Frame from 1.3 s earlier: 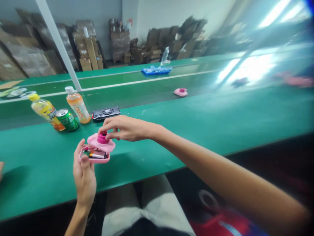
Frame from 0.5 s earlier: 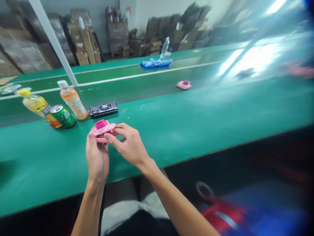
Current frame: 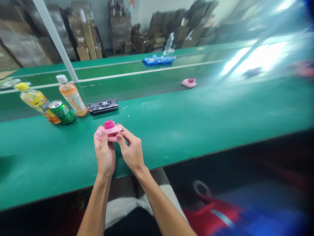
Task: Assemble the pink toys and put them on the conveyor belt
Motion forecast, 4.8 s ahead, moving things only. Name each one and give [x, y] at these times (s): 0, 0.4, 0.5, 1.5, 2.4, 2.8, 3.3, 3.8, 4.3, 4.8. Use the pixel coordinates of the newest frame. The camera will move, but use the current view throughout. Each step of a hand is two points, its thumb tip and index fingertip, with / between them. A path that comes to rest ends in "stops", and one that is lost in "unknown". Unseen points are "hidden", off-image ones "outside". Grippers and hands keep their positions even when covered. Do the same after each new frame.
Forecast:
pink toy camera: [109, 132] [110, 133] [110, 133] [142, 88] [142, 77] stops
left hand: [104, 128]/[108, 124] [102, 130]/[104, 127] [101, 131]/[102, 128] [95, 157]/[87, 146] [123, 110]/[121, 122] [124, 114]/[118, 127] [121, 112]/[121, 122] [118, 111]/[118, 116] [119, 112]/[118, 115] [117, 114]/[116, 116]
right hand: [115, 135]/[112, 134] [115, 138]/[118, 129] [115, 138]/[117, 130] [139, 88]/[143, 88] [123, 124]/[118, 117] [126, 127]/[120, 121] [126, 122]/[120, 120] [123, 127]/[120, 126] [124, 128]/[122, 127] [124, 128]/[124, 128]

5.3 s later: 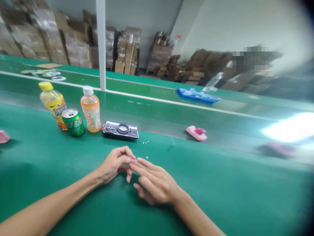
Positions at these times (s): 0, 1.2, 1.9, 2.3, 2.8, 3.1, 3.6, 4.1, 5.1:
pink toy camera: [3, 136] [3, 136] [3, 136] outside [28, 189] [43, 215] hidden hidden hidden
small silver battery: hidden [12, 171] [12, 171] [12, 171] [42, 184] [60, 191] [91, 203] [96, 203] [94, 203]
left hand: [135, 158]/[132, 159] [134, 159]/[131, 160] [131, 166]/[127, 170] [45, 166]/[60, 162] [48, 148]/[56, 157] unknown
right hand: [137, 182]/[134, 181] [137, 184]/[133, 183] [136, 190]/[128, 188] unknown

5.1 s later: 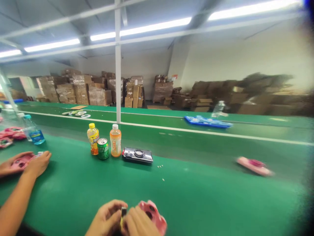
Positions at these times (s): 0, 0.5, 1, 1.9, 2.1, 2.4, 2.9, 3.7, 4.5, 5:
pink toy camera: [151, 216] [151, 216] [151, 216] [144, 214] [145, 212] [146, 212] [142, 219] [140, 229] [136, 200] [145, 198]
small silver battery: [124, 212] [118, 213] outside outside outside outside outside [136, 234] hidden hidden
left hand: [120, 208]/[125, 205] [121, 207]/[120, 203] outside/[140, 228] [130, 228]/[135, 227] [131, 227]/[135, 228] outside/[136, 228] outside/[138, 233] outside/[130, 219] [124, 189]/[128, 179] [135, 188]/[135, 182]

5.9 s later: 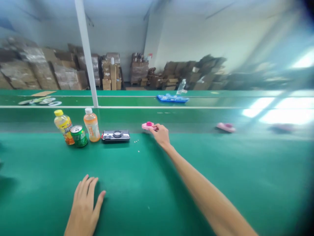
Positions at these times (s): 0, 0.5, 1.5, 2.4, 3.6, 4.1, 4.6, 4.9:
pink toy camera: [149, 127] [157, 127] stops
left hand: [99, 192]/[97, 179] [96, 176]/[103, 172] [109, 138]/[116, 159] [115, 138]/[120, 159] [130, 149]/[125, 162] [132, 151]/[124, 166] [116, 147]/[111, 152] [28, 170]/[30, 172]
right hand: [147, 127]/[150, 128] [136, 144]/[135, 138] [123, 174]/[116, 165] [100, 231]/[90, 210] [129, 156]/[128, 157] unknown

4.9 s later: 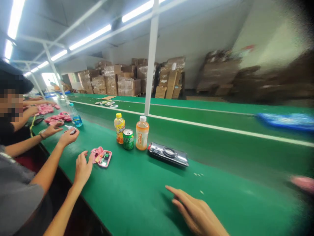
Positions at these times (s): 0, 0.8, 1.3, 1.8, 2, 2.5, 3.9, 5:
pink toy camera: [101, 157] outside outside outside outside outside outside outside
small silver battery: hidden hidden hidden hidden hidden outside [155, 213] [151, 214]
left hand: [93, 152]/[93, 154] [175, 221]/[175, 204] [177, 235]/outside outside outside outside/[175, 222] [165, 231]/[156, 193] [158, 216]/[164, 213]
right hand: [175, 199]/[164, 188] [191, 235]/[181, 226] outside outside outside outside [159, 218]/[151, 207] [157, 216]/[153, 222]

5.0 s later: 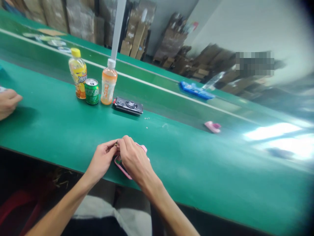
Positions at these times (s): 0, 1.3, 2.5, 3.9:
pink toy camera: [129, 164] [134, 160] [130, 159] [131, 161]
small silver battery: [118, 145] [128, 160] [133, 164] [133, 165]
left hand: [124, 144]/[127, 142] [133, 160]/[133, 146] [123, 156]/[129, 157] [119, 169]/[131, 161]

